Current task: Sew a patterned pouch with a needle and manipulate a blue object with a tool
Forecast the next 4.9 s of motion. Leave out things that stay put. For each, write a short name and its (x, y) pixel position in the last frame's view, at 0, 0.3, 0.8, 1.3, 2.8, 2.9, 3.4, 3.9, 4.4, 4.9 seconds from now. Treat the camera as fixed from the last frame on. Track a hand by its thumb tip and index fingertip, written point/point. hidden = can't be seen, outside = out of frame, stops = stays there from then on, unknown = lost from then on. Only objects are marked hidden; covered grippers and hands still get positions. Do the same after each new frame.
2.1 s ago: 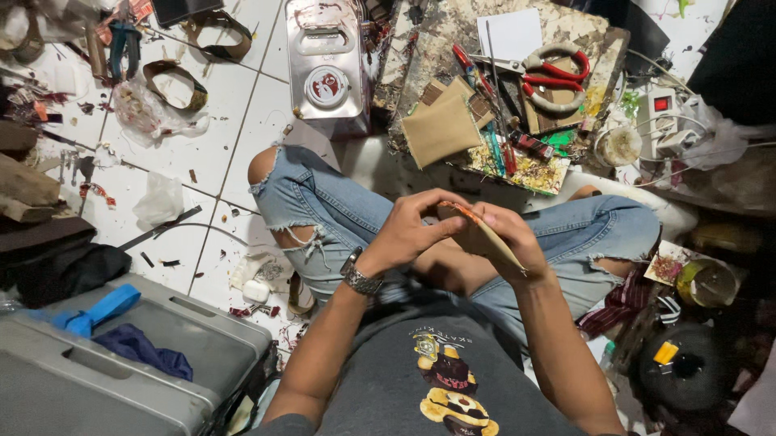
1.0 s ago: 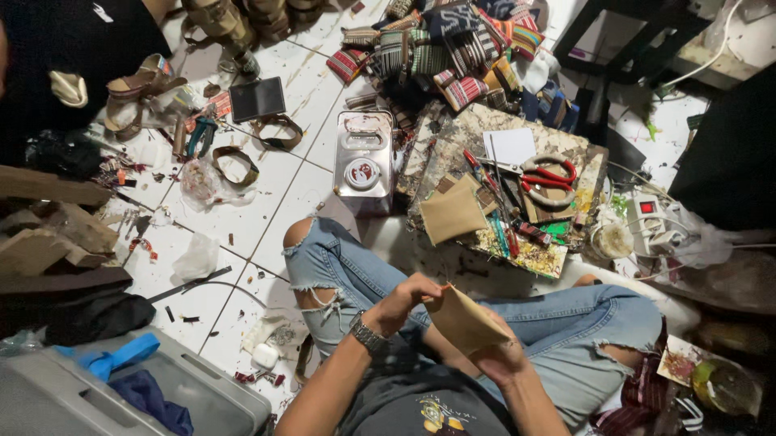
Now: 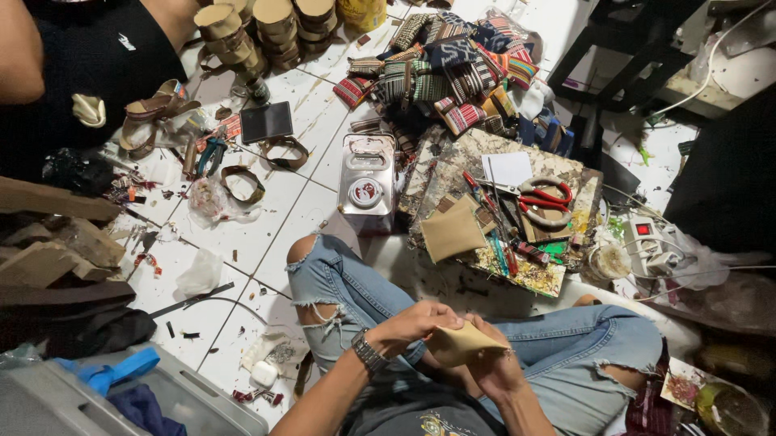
patterned pouch with tan lining: (463, 343) (451, 325) (461, 320) (459, 316) (462, 320) (463, 318) (465, 344) (462, 333) (458, 319) (457, 316)
left hand: (462, 323)/(457, 332) (432, 307)/(448, 316) (450, 320)/(459, 322) (448, 335)/(458, 327) (438, 292)/(452, 315) (448, 298)/(452, 312) (454, 332)/(456, 331) (461, 341)/(459, 329) (461, 330)/(457, 315) (441, 311)/(445, 303)
right hand: (478, 319)/(464, 321) (483, 331)/(462, 320) (489, 332)/(467, 323) (484, 335)/(470, 330) (466, 336)/(472, 317) (465, 335)/(468, 316) (506, 335)/(461, 339) (465, 337)/(464, 334) (458, 325)/(461, 317) (452, 322)/(458, 312)

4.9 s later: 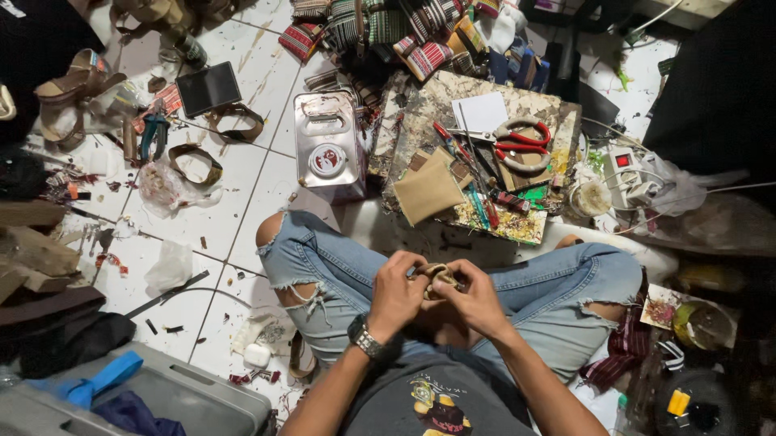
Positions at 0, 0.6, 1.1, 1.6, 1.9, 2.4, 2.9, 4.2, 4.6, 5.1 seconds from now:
patterned pouch with tan lining: (439, 280) (435, 272) (449, 273) (448, 272) (445, 264) (441, 262) (440, 257) (462, 263) (451, 280) (444, 287)
left hand: (423, 277)/(425, 269) (422, 274)/(428, 268) (445, 285)/(433, 278) (434, 271)/(438, 265) (426, 266)/(443, 265) (426, 270)/(437, 260) (439, 276)/(428, 258) (458, 284)/(452, 264) (450, 288)/(444, 283) (446, 291)/(442, 280)
right hand: (435, 286)/(440, 274) (437, 279)/(444, 273) (451, 280)/(454, 270) (445, 285)/(454, 274) (450, 273)/(458, 268) (449, 271)/(453, 267) (461, 262)/(467, 258) (454, 279)/(454, 258) (461, 290)/(447, 262) (450, 291)/(441, 281)

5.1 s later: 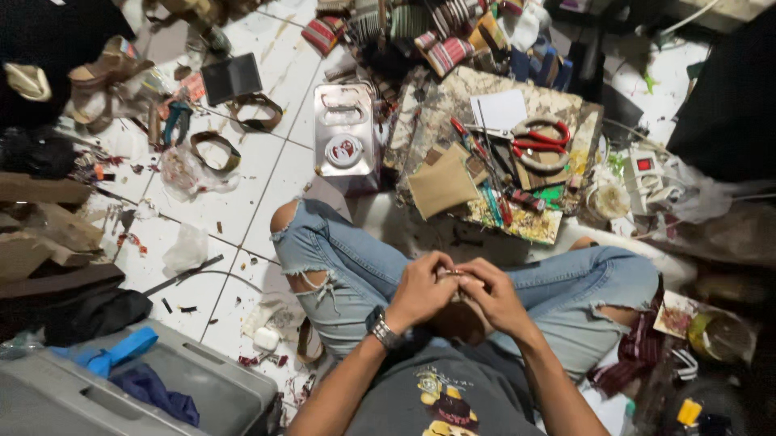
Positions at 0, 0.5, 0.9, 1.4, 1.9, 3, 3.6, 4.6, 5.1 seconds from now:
patterned pouch with tan lining: (453, 275) (461, 265) (459, 258) (459, 248) (458, 266) (468, 269) (450, 274) (446, 254) (452, 252)
left hand: (456, 279)/(452, 268) (461, 275)/(448, 264) (462, 263)/(452, 251) (458, 253)/(457, 235) (456, 260)/(445, 263) (452, 268)/(448, 264) (436, 256)/(441, 259) (436, 252)/(435, 248) (441, 261)/(439, 253)
right hand: (460, 279)/(451, 269) (462, 262)/(463, 252) (470, 255)/(470, 245) (469, 250)/(471, 249) (469, 247)/(468, 243) (498, 241)/(493, 239) (463, 257)/(472, 252) (453, 263)/(466, 257) (471, 245)/(473, 246)

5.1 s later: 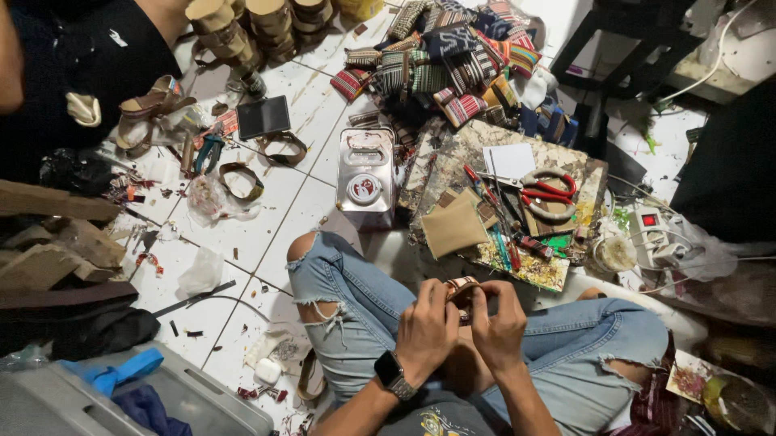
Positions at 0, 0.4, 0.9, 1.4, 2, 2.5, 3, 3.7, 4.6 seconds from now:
patterned pouch with tan lining: (462, 296) (456, 312) (459, 319) (466, 317) (461, 307) (476, 288) (485, 283) (478, 291) (458, 303)
left hand: (451, 304)/(449, 296) (445, 306)/(449, 296) (446, 310)/(446, 307) (459, 320)/(462, 307) (445, 311)/(454, 293) (472, 303)/(472, 278) (475, 284)/(479, 263) (466, 283)/(484, 265) (440, 262)/(478, 282)
right hand: (480, 290)/(482, 291) (458, 307)/(461, 297) (461, 314)/(463, 303) (480, 311)/(477, 305) (475, 306)/(477, 281) (489, 286)/(491, 267) (487, 273)/(491, 271) (486, 295)/(479, 302) (473, 299)/(499, 271)

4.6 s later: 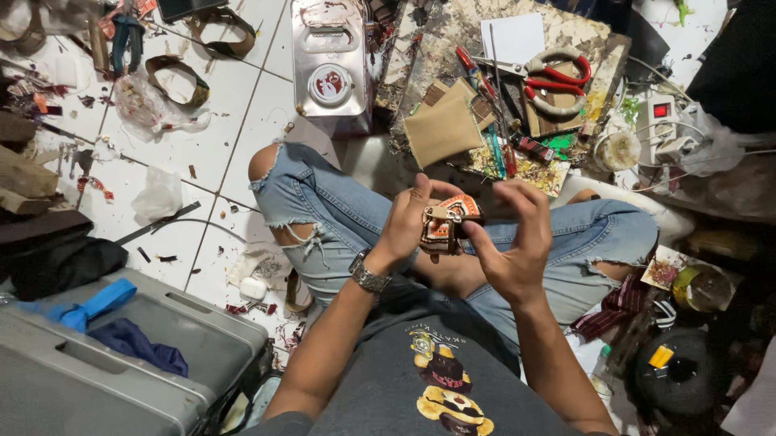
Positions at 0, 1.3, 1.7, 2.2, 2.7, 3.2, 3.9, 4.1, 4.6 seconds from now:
patterned pouch with tan lining: (447, 224) (456, 228) (465, 228) (462, 235) (445, 224) (446, 223) (448, 224) (450, 226) (414, 220)
left hand: (426, 177)/(470, 197) (461, 237)/(455, 207) (467, 237)/(469, 211) (471, 246)/(461, 212) (452, 232)/(452, 199) (430, 219)/(443, 197) (431, 215)/(444, 210) (434, 220)/(448, 217) (389, 188)/(416, 184)
right hand: (465, 220)/(498, 185) (471, 214)/(471, 212) (472, 217)/(469, 208) (479, 222)/(476, 218) (455, 219)/(459, 221) (455, 228)/(455, 208) (453, 212)/(451, 201) (451, 214)/(464, 209) (482, 192)/(476, 173)

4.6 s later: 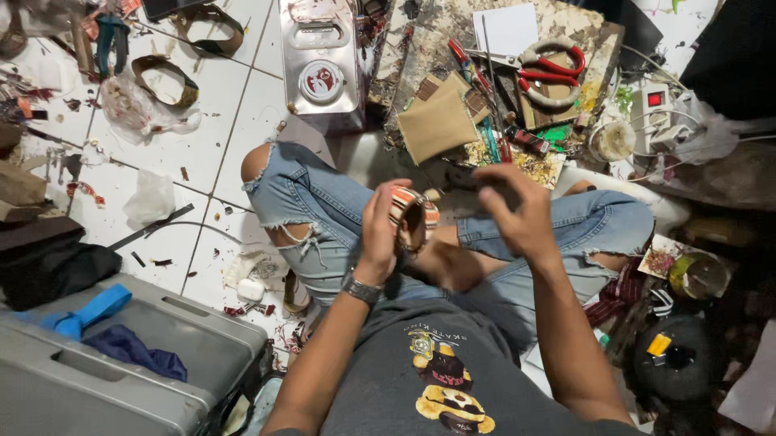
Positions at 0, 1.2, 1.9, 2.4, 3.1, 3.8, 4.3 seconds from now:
patterned pouch with tan lining: (413, 218) (429, 191) (435, 198) (437, 209) (444, 220) (443, 222) (431, 189)
left hand: (389, 185)/(415, 181) (407, 166)/(409, 170) (415, 190)/(416, 176) (408, 194)/(436, 181) (409, 194)/(434, 200) (413, 181)/(436, 199) (412, 175)/(421, 174)
right hand: (482, 188)/(476, 170) (437, 207)/(447, 197) (445, 193)/(440, 193) (450, 209)/(443, 194) (458, 214)/(440, 207) (458, 215)/(436, 210) (437, 237)/(436, 225)

